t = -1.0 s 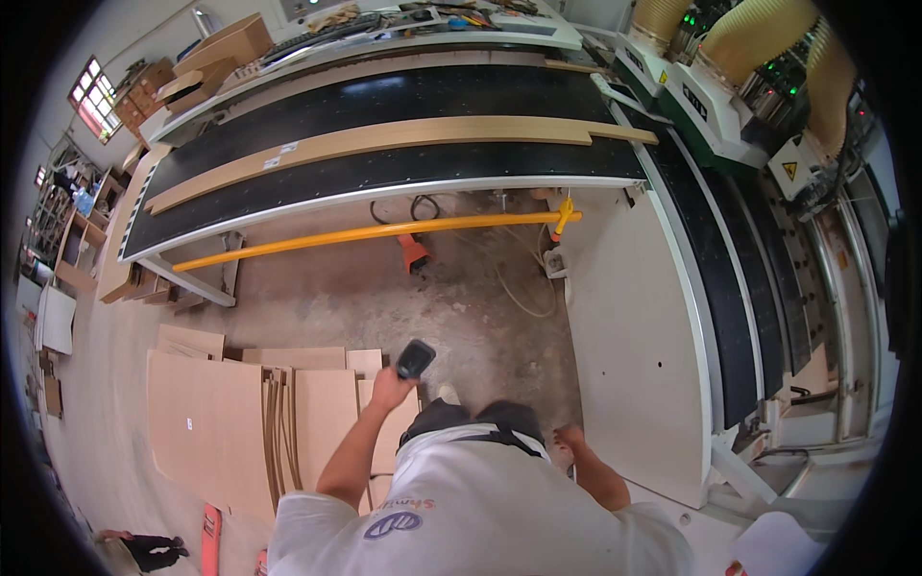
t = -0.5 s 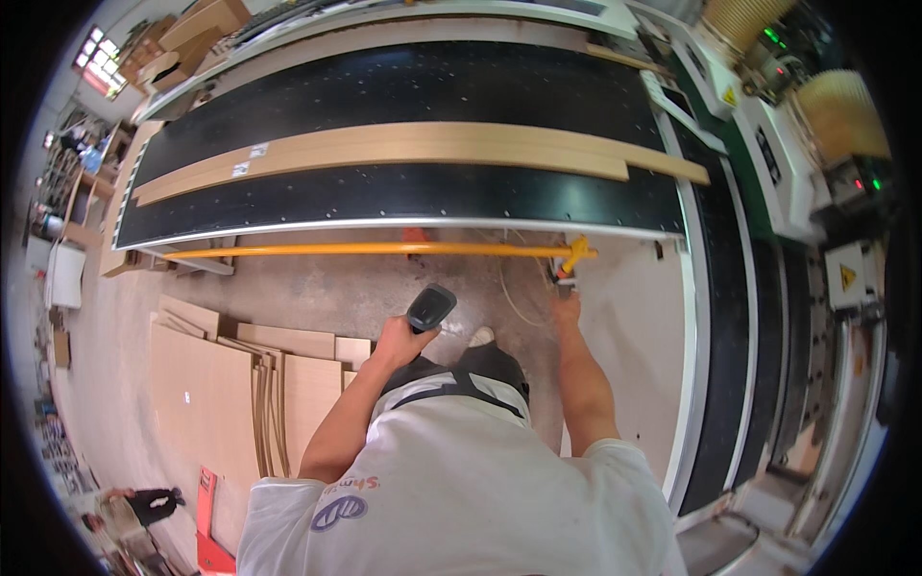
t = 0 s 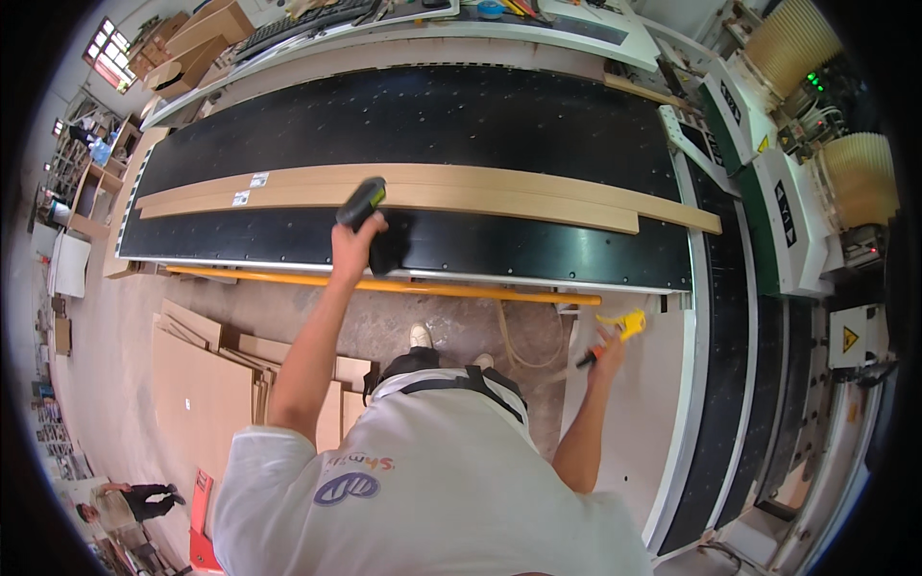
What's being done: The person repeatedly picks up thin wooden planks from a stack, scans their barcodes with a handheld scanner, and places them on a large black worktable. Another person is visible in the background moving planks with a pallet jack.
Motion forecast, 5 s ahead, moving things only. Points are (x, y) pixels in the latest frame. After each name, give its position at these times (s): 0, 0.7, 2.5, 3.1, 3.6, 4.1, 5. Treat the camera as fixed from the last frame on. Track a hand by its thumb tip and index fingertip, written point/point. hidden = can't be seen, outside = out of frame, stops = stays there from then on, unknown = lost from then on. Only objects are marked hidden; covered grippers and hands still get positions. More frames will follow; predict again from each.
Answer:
black handheld barcode scanner: (363, 206) (415, 161) (343, 173) (410, 175) (487, 171) (405, 166) (417, 163)
yellow air blow gun with hose: (619, 330) (502, 246) (643, 428) (624, 280) (637, 254) (445, 95) (586, 235)
longer thin wooden plank: (399, 173) (388, 172) (434, 181) (434, 170) stops
shorter thin wooden plank: (386, 194) (367, 196) (389, 203) (409, 203) (426, 201) (420, 205) (329, 197)
left hand: (381, 216)/(382, 218) (426, 167)/(422, 172) (353, 167)/(357, 169) (414, 180)/(412, 179) (491, 182)/(485, 179) (412, 172)/(408, 176) (423, 173)/(420, 177)
right hand: (616, 333)/(615, 326) (577, 343)/(568, 343) (637, 433)/(629, 422) (636, 332)/(620, 331) (639, 320)/(624, 320) (502, 293)/(496, 301) (617, 281)/(612, 278)

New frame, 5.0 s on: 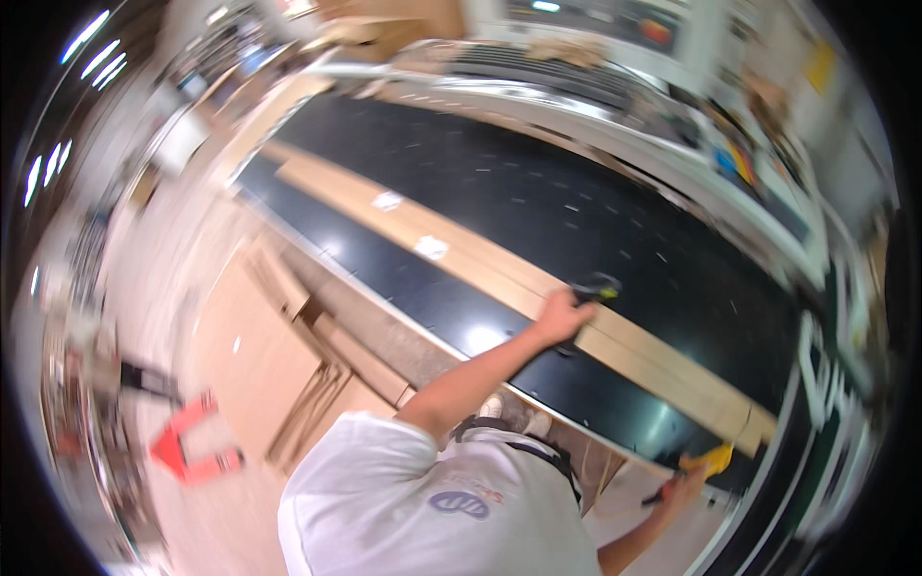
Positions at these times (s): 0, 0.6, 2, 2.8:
black handheld barcode scanner: (591, 294) (593, 280) (567, 275) (571, 275)
yellow air blow gun with hose: (706, 462) (641, 436) (685, 501) (649, 465)
left hand: (594, 309)/(586, 306) (604, 298)/(593, 301) (577, 283)/(577, 288) (581, 286)/(580, 288)
right hand: (695, 468)/(691, 460) (645, 444)/(626, 450) (684, 501)/(666, 497) (648, 478)/(631, 468)

